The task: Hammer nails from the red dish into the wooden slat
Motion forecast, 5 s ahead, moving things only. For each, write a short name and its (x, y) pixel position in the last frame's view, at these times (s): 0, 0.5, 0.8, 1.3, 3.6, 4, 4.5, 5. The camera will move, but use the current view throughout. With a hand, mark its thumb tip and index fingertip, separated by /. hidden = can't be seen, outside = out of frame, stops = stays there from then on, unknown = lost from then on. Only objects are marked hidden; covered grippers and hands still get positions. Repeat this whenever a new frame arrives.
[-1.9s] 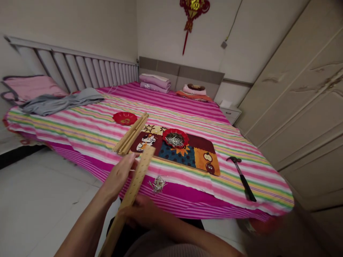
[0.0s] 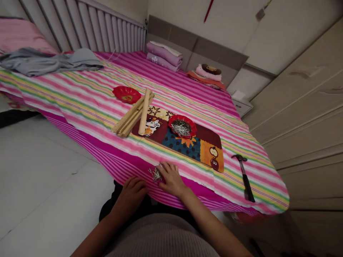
left hand: (144, 192)/(149, 190) (141, 190)/(146, 190) (140, 190)/(145, 190) (140, 191)/(145, 190) (137, 191)/(145, 190) (140, 190)/(146, 189) stops
right hand: (161, 182)/(156, 166) (150, 181)/(149, 168) (148, 181)/(150, 176) (151, 184)/(153, 182) (182, 132)/(179, 135) (168, 159)/(167, 161) (165, 179)/(162, 178) (157, 188)/(156, 188)

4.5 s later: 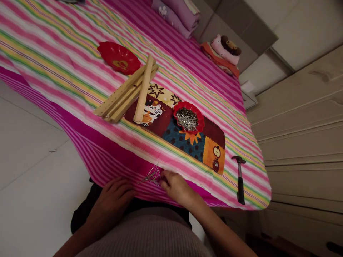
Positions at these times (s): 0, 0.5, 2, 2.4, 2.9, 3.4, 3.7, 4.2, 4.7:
small bunch of loose nails: (154, 176) (151, 177) (145, 181) (142, 182) (149, 178) (169, 153) (188, 121) (185, 121) (152, 182)
right hand: (160, 181)/(157, 178) (150, 189)/(149, 188) (145, 186)/(142, 172) (146, 184)/(144, 181) (150, 181)/(147, 181) (169, 156)/(168, 155) (187, 122)/(188, 122) (189, 119)/(184, 119) (155, 187)/(152, 179)

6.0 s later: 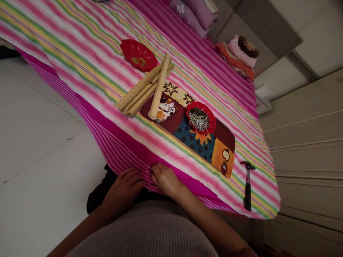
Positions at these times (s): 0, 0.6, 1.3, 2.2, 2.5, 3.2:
small bunch of loose nails: (151, 172) (167, 163) hidden hidden hidden hidden
right hand: (152, 174)/(150, 173) (167, 161)/(166, 165) (200, 129)/(196, 131) (204, 189)/(200, 190) (175, 174)/(173, 163) (157, 198)/(153, 198)

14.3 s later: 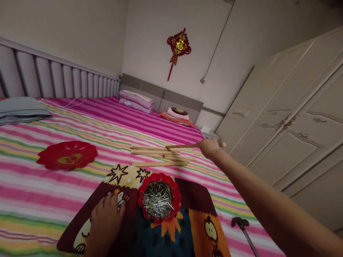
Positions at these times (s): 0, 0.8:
pale wooden slat: (161, 163) (154, 167)
right hand: (199, 147)/(199, 146) (190, 169)/(184, 165)

